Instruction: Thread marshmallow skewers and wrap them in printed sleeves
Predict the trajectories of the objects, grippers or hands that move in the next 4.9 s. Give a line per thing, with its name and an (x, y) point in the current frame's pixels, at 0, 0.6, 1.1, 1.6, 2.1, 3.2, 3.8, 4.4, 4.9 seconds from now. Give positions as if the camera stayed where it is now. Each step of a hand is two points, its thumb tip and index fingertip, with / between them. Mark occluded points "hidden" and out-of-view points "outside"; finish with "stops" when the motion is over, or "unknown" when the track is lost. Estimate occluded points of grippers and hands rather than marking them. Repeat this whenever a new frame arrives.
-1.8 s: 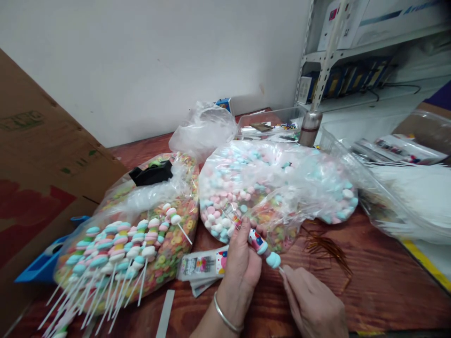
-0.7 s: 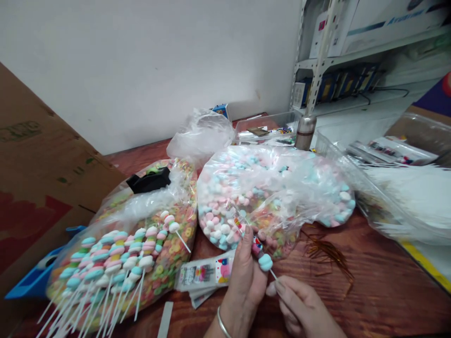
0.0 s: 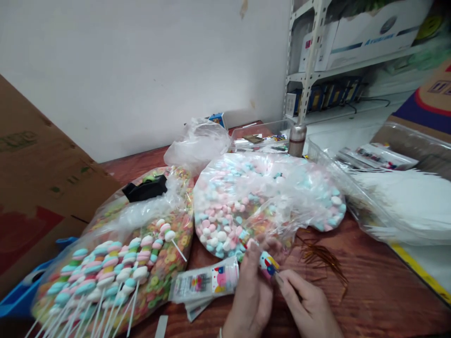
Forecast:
pastel marshmallow skewer: (261, 256) (254, 242) (260, 254) (261, 257) (263, 254) (275, 240) (283, 250) (290, 287) hidden
clear printed sleeve: (254, 248) (253, 240) (259, 252) (260, 253) (264, 253) (276, 235) (285, 247) (289, 281) hidden
left hand: (253, 238)/(263, 238) (266, 250)/(275, 253) (272, 273)/(279, 269) (276, 279)/(274, 279) (259, 266)/(260, 266) (276, 255)/(276, 258) (272, 260)/(278, 259) (289, 303)/(310, 321) unknown
right hand: (278, 281)/(275, 294) (274, 276)/(266, 269) (277, 277)/(272, 288) (303, 295)/(303, 307) (324, 270)/(317, 278) (281, 263)/(278, 262) (275, 264)/(274, 266) (293, 285)/(299, 299) (233, 313)/(229, 317)

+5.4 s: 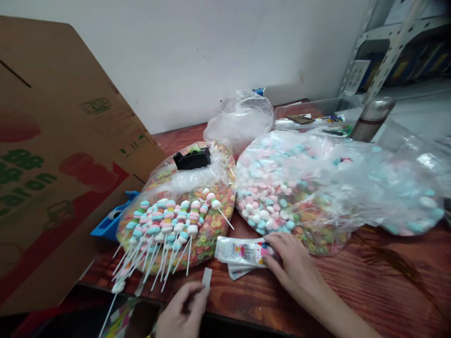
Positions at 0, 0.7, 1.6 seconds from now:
clear printed sleeve: (244, 252) (244, 252) (271, 257)
left hand: (213, 278)/(209, 281) (226, 250)/(231, 250) (255, 271)/(265, 261)
right hand: (271, 254)/(263, 242) (268, 260)/(261, 244) (298, 263)/(295, 268)

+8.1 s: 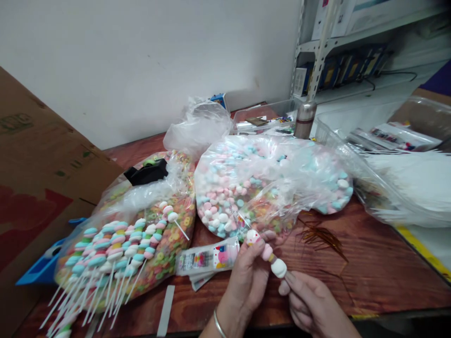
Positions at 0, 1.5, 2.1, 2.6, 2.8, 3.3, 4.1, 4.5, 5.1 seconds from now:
clear printed sleeve: (245, 228) (248, 204) (255, 213) (245, 211) (247, 211) (242, 219) (252, 217) (252, 217) (259, 217)
pastel marshmallow skewer: (267, 253) (264, 228) (265, 229) (256, 226) (257, 224) (253, 230) (260, 229) (260, 228) (264, 222)
left hand: (263, 239)/(263, 233) (254, 196)/(253, 197) (263, 209)/(268, 210) (249, 205)/(258, 211) (254, 209)/(262, 217) (250, 206)/(249, 205) (254, 209)/(260, 212) (258, 209)/(263, 217) (275, 223)/(283, 228)
right hand: (287, 272)/(282, 296) (287, 263)/(279, 252) (280, 251)/(279, 269) (286, 266)/(282, 254) (283, 264)/(278, 260) (283, 266)/(278, 262) (282, 252)/(274, 271) (286, 258)/(277, 251) (282, 247)/(277, 257)

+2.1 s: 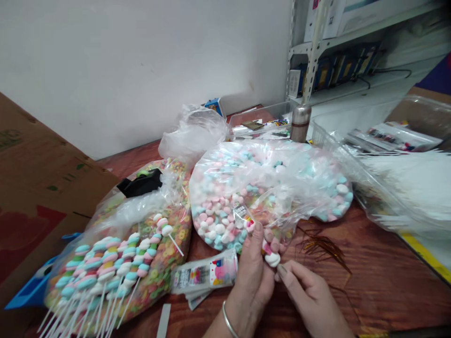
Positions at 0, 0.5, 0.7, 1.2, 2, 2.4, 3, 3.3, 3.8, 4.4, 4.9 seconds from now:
clear printed sleeve: (251, 226) (240, 225) (243, 224) (239, 233) (248, 231) (249, 231) (256, 229) (246, 235) (251, 236) (247, 241) (254, 238)
pastel marshmallow skewer: (263, 244) (253, 240) (254, 238) (250, 244) (257, 243) (258, 242) (261, 235) (253, 242) (254, 240) (255, 248) (258, 243)
left hand: (259, 223)/(265, 223) (245, 219)/(255, 224) (250, 223)/(259, 231) (246, 219)/(246, 217) (250, 222)/(257, 225) (255, 222)/(260, 230) (272, 237)/(282, 242) (245, 221)/(245, 221) (259, 229)/(262, 230) (250, 222)/(247, 224) (260, 232)/(264, 233)
right hand: (279, 268)/(279, 287) (286, 283)/(282, 270) (282, 281)/(278, 277) (283, 283)/(278, 278) (281, 269)/(274, 289) (286, 275)/(277, 266) (281, 263)/(277, 272) (285, 275)/(281, 290) (279, 270)/(276, 280) (285, 282)/(282, 295) (279, 272)/(275, 281)

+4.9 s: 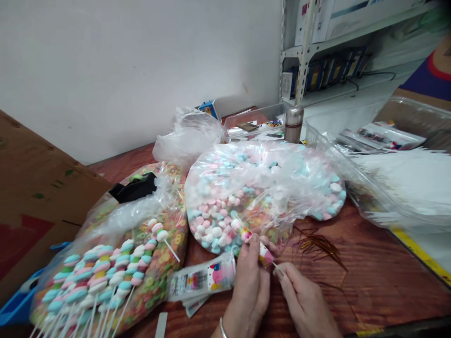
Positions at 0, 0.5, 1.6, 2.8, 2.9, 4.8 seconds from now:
clear printed sleeve: (251, 240) (256, 238) (264, 257) (297, 245) (289, 240) hidden
pastel marshmallow skewer: (255, 245) (256, 240) (266, 261) (294, 247) (288, 245) hidden
clear printed sleeve: (202, 279) (246, 253) (203, 281) (203, 281) (203, 281) (189, 296)
left hand: (257, 234)/(261, 235) (272, 251)/(286, 253) (278, 284)/(279, 281) (281, 266)/(284, 266) (283, 264)/(283, 265) outside
right hand: (277, 273)/(273, 283) (275, 266)/(269, 272) (295, 299)/(293, 310) (288, 275)/(288, 286) (288, 271)/(288, 280) (215, 299)/(209, 291)

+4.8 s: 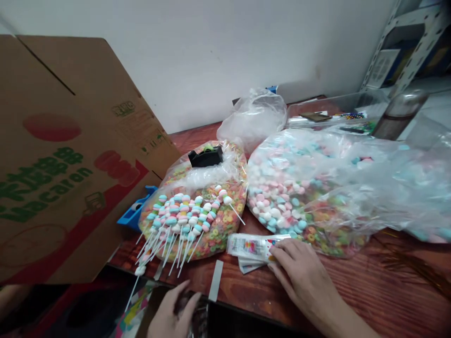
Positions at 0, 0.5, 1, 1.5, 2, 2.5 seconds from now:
clear printed sleeve: (256, 248) (255, 247) (253, 246) (251, 246) (271, 245) (259, 245)
left hand: (201, 284)/(197, 277) (235, 243)/(227, 239) (223, 246)/(224, 242) (219, 238)/(216, 232) (265, 252)/(270, 241) (263, 233)/(267, 242)
right hand: (276, 260)/(269, 252) (280, 263)/(274, 247) (263, 256)/(264, 238) (265, 269)/(272, 220) (289, 251)/(280, 250) (311, 272)/(305, 244)

